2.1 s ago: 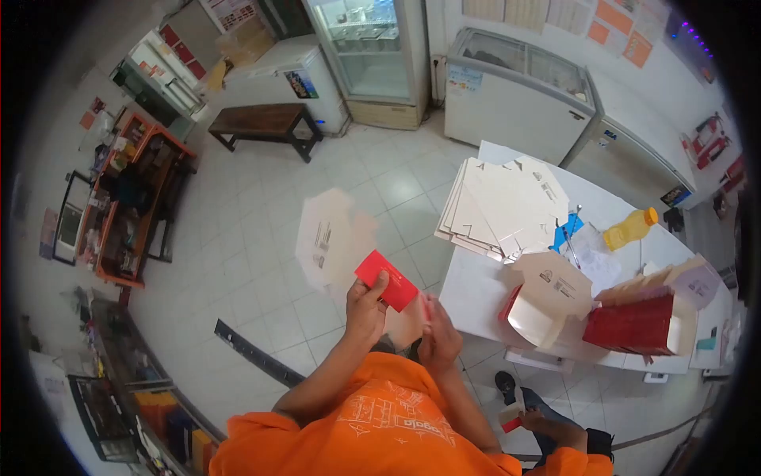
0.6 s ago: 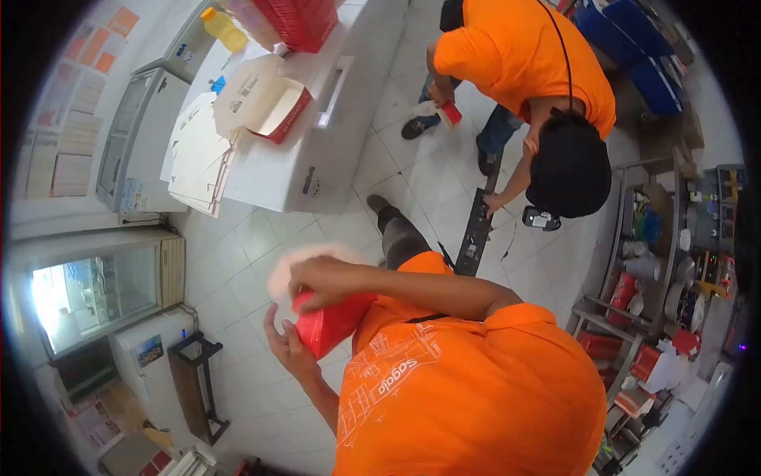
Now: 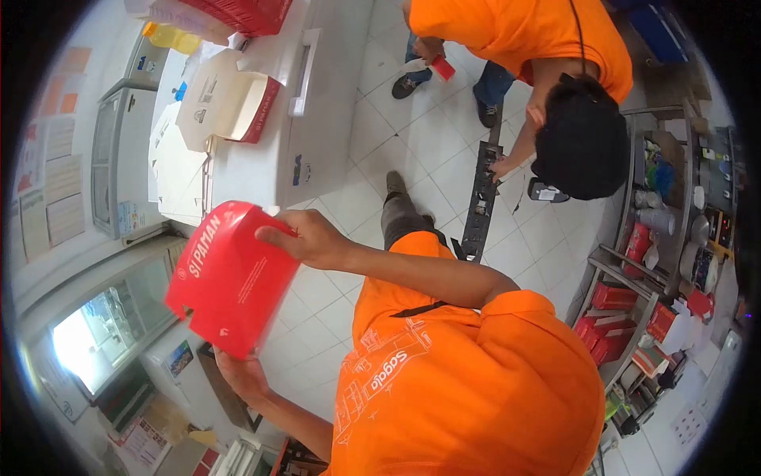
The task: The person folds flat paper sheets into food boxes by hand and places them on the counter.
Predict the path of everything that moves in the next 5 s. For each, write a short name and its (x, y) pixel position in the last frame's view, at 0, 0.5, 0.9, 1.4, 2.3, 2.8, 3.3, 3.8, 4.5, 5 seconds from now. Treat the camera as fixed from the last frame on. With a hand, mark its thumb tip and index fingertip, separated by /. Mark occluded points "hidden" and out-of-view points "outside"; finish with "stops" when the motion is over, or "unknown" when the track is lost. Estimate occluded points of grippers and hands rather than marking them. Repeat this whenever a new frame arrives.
red and cream paper food box: (234, 277) (285, 246) (341, 290) (416, 303) (458, 261) (449, 251) (448, 248) (447, 248) (443, 254) (446, 244)
left hand: (224, 360)/(218, 322) (273, 290)/(278, 283) (323, 294)/(330, 293) (406, 295)/(405, 305) (458, 266)/(455, 267) (449, 256)/(447, 258) (447, 254)/(446, 254) (446, 254)/(444, 255) (442, 257)/(440, 259) (446, 246)/(445, 244)
right hand: (257, 237)/(274, 244) (251, 222)/(248, 215) (340, 285)/(331, 271) (420, 293)/(420, 285) (481, 223)/(481, 222) (480, 199)/(482, 198) (479, 197)/(481, 197) (476, 200)/(478, 200) (454, 232)/(455, 230) (455, 266)/(460, 256)

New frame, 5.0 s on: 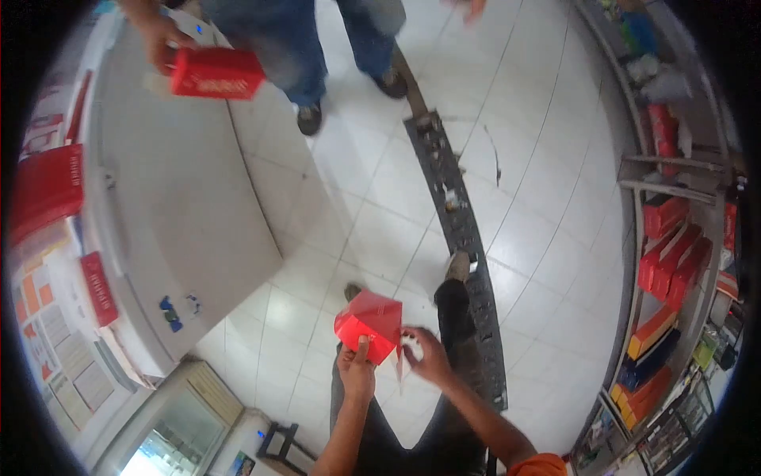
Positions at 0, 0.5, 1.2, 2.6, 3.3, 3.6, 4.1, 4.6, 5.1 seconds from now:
red and cream paper food box: (370, 326) (257, 451) outside outside outside outside outside outside outside
left hand: (362, 338)/(364, 331) (253, 447)/(256, 433) outside unknown
right hand: (405, 346)/(404, 330) outside outside outside unknown

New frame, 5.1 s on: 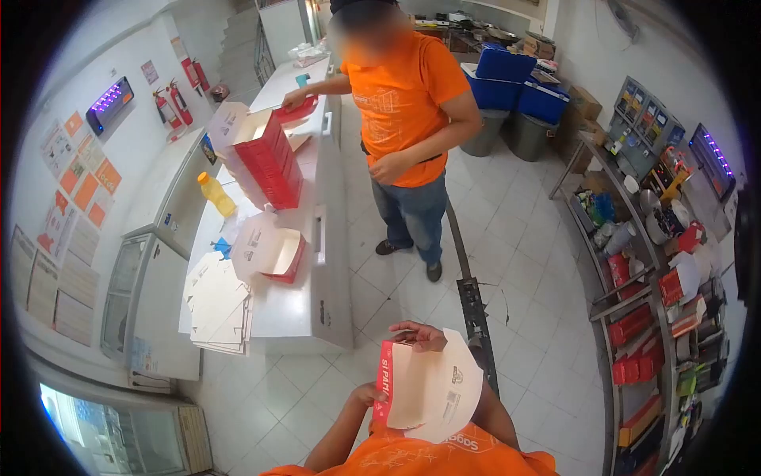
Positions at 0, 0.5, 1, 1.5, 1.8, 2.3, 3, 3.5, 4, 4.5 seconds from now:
red and cream paper food box: (422, 386) (407, 338) (440, 324) (457, 320) (434, 317) (480, 289) (415, 294) (324, 289) (328, 276) (307, 241)
left hand: (378, 399)/(402, 386) (386, 373)/(386, 350) (427, 363)/(430, 339) (465, 357)/(458, 343) (449, 332)/(431, 314) (447, 305)/(435, 292) (356, 324)/(367, 312) (277, 322)/(287, 311) (292, 293)/(301, 288) (285, 256)/(269, 252)
right hand: (416, 351)/(392, 332) (447, 303)/(420, 314) (474, 296)/(467, 296) (475, 311)/(465, 303) (476, 327)/(456, 324) (502, 312)/(512, 272) (450, 321)/(444, 280) (364, 318)/(358, 276) (368, 280)/(372, 259) (334, 238)/(333, 231)

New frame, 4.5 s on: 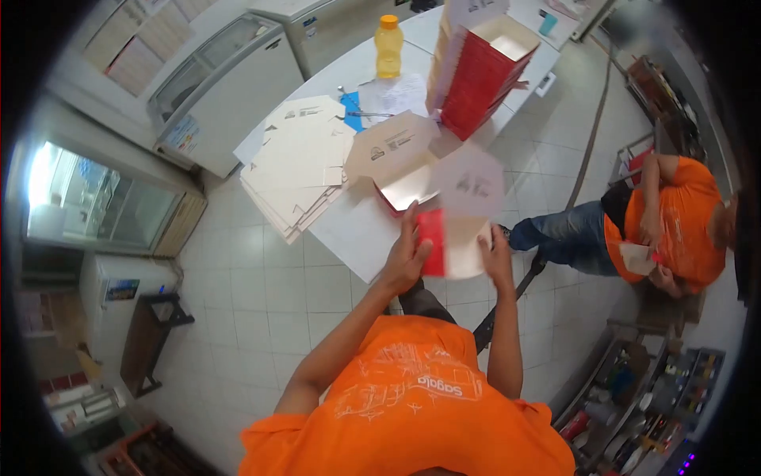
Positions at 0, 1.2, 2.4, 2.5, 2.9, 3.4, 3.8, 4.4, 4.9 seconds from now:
red and cream paper food box: (458, 223) (405, 163) (393, 172) (388, 172) (386, 181) (397, 169) stops
red and cream paper food box: (300, 161) (300, 161) (300, 161) (300, 161) (300, 161) (300, 161) (298, 160) (305, 140) (237, 174)
left hand: (432, 241)/(415, 206) (413, 215)/(407, 210) (405, 222)/(376, 197) (398, 224)/(368, 193) (390, 230)/(370, 195) (317, 191)/(297, 167) (309, 187)/(306, 184) (248, 225)/(282, 186) (271, 256)/(265, 218)
right hand: (480, 236)/(485, 226) (439, 155)/(438, 146) (384, 204)/(387, 204) (401, 166)/(403, 167) (419, 156)/(419, 161) (446, 173)/(449, 168) (460, 243)/(462, 239) (302, 221)/(300, 192) (257, 280)/(267, 203)

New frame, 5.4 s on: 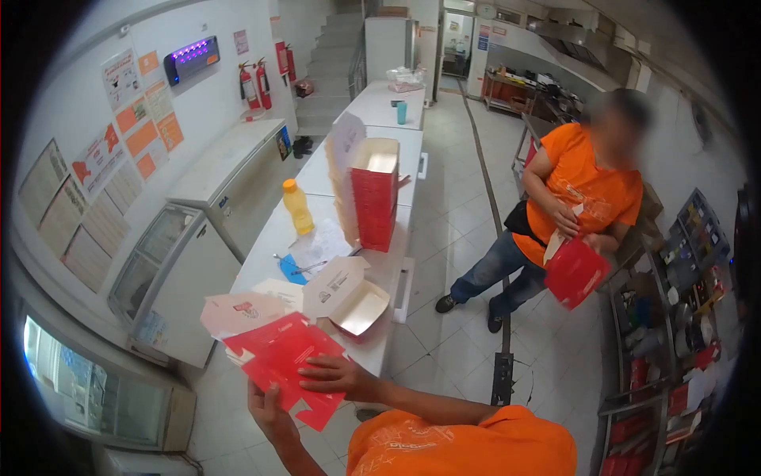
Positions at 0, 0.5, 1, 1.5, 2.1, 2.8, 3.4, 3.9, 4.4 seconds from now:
red and cream paper food box: (277, 352) (368, 396) (385, 411) (425, 367) (481, 442) (459, 455) (451, 439) (466, 425) (471, 455)
left hand: (275, 383)/(265, 364) (404, 401)/(397, 391) (464, 410)/(463, 403) (479, 397)/(484, 390) (479, 443)/(480, 439) (452, 456)/(454, 448) (450, 446)/(443, 425) (454, 459)/(452, 454) (471, 468)/(477, 467)
right hand: (322, 395)/(303, 385) (448, 410)/(449, 388) (481, 410)/(481, 391) (502, 418)/(503, 402) (509, 420)/(501, 410) (480, 446)/(469, 434) (471, 470)/(467, 441) (508, 420)/(523, 397) (487, 456)/(479, 446)

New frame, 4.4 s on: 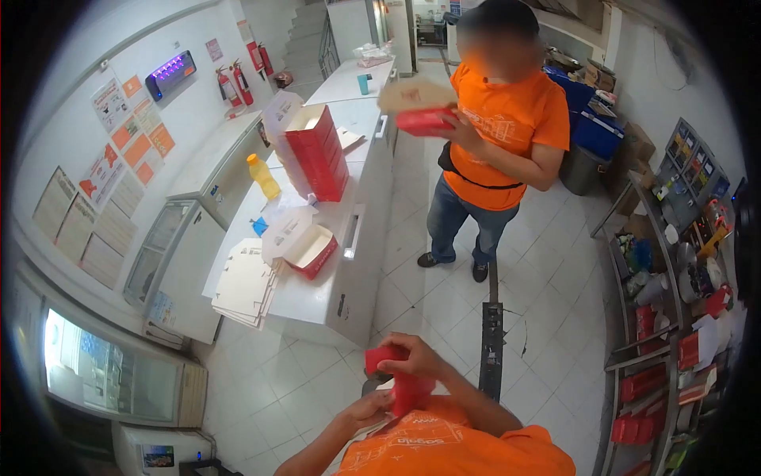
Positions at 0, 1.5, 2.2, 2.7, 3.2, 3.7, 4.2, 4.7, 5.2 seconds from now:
red and cream paper food box: (398, 381) (361, 340) (341, 330) (354, 323) (399, 372) (364, 338) (366, 355) (330, 321) (302, 251)
left hand: (392, 393)/(403, 395) (340, 335)/(349, 330) (332, 334)/(342, 329) (347, 333)/(364, 322) (327, 362)/(350, 348) (354, 370)/(340, 332) (355, 384)/(359, 351) (352, 352)/(349, 331) (270, 280)/(269, 271)
right hand: (385, 367)/(380, 356) (372, 377)/(373, 367) (359, 349)/(355, 334) (371, 344)/(376, 335) (396, 351)/(383, 325) (423, 314)/(406, 306) (377, 326)/(373, 322) (359, 310)/(356, 299) (337, 257)/(342, 242)

